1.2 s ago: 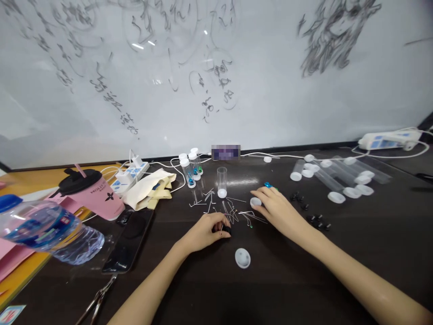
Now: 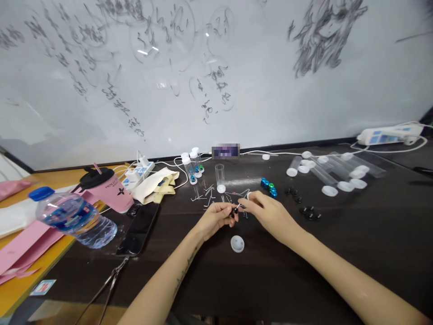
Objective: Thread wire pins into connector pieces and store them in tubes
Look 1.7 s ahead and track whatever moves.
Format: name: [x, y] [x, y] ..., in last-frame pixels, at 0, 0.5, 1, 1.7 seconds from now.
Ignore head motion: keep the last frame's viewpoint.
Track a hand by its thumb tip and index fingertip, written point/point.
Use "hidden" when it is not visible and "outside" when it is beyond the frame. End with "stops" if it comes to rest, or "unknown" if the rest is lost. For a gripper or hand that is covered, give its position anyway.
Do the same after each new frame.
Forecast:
black connector piece with pin: [235, 210] [240, 216] [225, 200] [228, 202]
left hand: [234, 208]/[242, 210] [243, 223]/[243, 216] [226, 200]/[225, 198] [228, 202]/[229, 197]
right hand: [249, 205]/[242, 205] [247, 212]/[241, 213] [246, 212]/[243, 212] [257, 198]/[250, 198]

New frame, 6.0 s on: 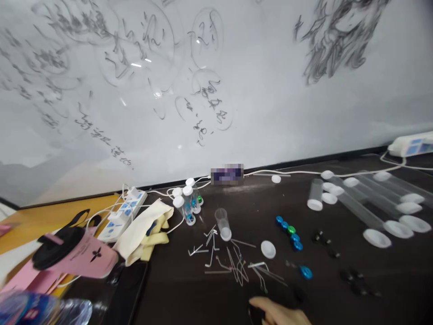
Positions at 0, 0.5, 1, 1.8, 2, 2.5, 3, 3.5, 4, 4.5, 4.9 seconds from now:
black connector piece with pin: [256, 314] [247, 318] [247, 318] [247, 306] [242, 293] [243, 290] [245, 296] [245, 302] [244, 299] [245, 309] [246, 310]
black connector piece with pin: hidden hidden hidden [327, 272] [270, 310] [256, 289] [252, 297] [250, 308] [253, 306] [256, 311] [255, 314]

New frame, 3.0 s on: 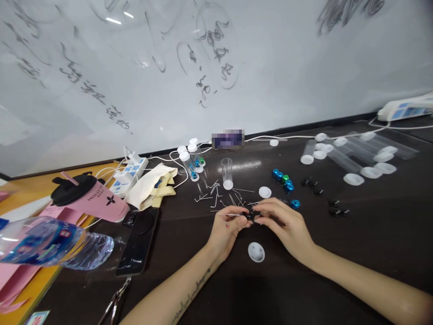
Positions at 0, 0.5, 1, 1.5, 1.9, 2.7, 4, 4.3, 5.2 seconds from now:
black connector piece with pin: [256, 213] [255, 219] [257, 219] [259, 221] [259, 222] [261, 224] [255, 219] stops
left hand: [249, 218]/[246, 211] [250, 222]/[245, 215] [253, 225]/[247, 216] [258, 230]/[253, 219] [257, 231]/[252, 220] [257, 231]/[252, 220] [250, 220]/[245, 210] stops
right hand: [258, 216]/[254, 211] [260, 223]/[255, 220] [258, 223]/[256, 219] [259, 225]/[260, 220] [260, 226]/[259, 223] [260, 228]/[259, 224] [258, 225]/[257, 221] [259, 226]/[257, 221] [256, 226]/[256, 217]

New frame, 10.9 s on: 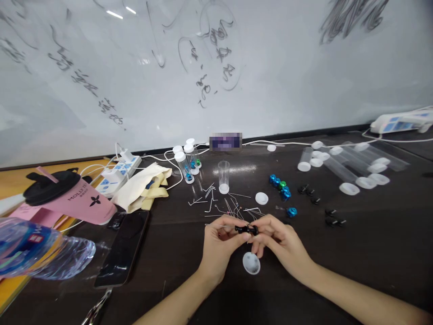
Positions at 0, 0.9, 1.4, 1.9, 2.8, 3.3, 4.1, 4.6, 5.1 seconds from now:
black connector piece with pin: [254, 231] [253, 231] [251, 229] [253, 231] [248, 226] stops
left hand: [252, 236]/[245, 227] [253, 237]/[245, 227] [249, 233]/[243, 223] [250, 235]/[243, 223] [246, 229]/[239, 220] stops
right hand: [255, 232]/[253, 230] [256, 231]/[252, 236] [252, 234]/[251, 227] [254, 229]/[251, 239] [267, 224]/[250, 221] stops

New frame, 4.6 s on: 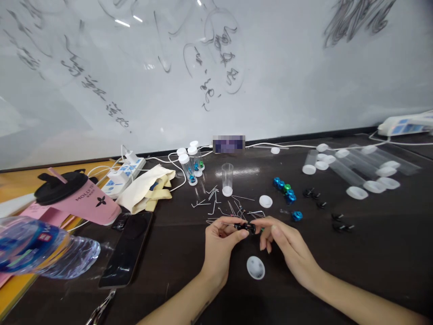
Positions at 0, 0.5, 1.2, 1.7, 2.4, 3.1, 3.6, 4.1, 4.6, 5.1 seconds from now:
right hand: [271, 225]/[253, 223] [270, 227]/[251, 225] [271, 227]/[253, 226] [272, 226]/[253, 226] [271, 224]/[253, 224] [270, 223]/[252, 223] [270, 224]/[252, 223] [271, 225]/[252, 226] [254, 236]/[252, 231] [254, 237]/[251, 229]

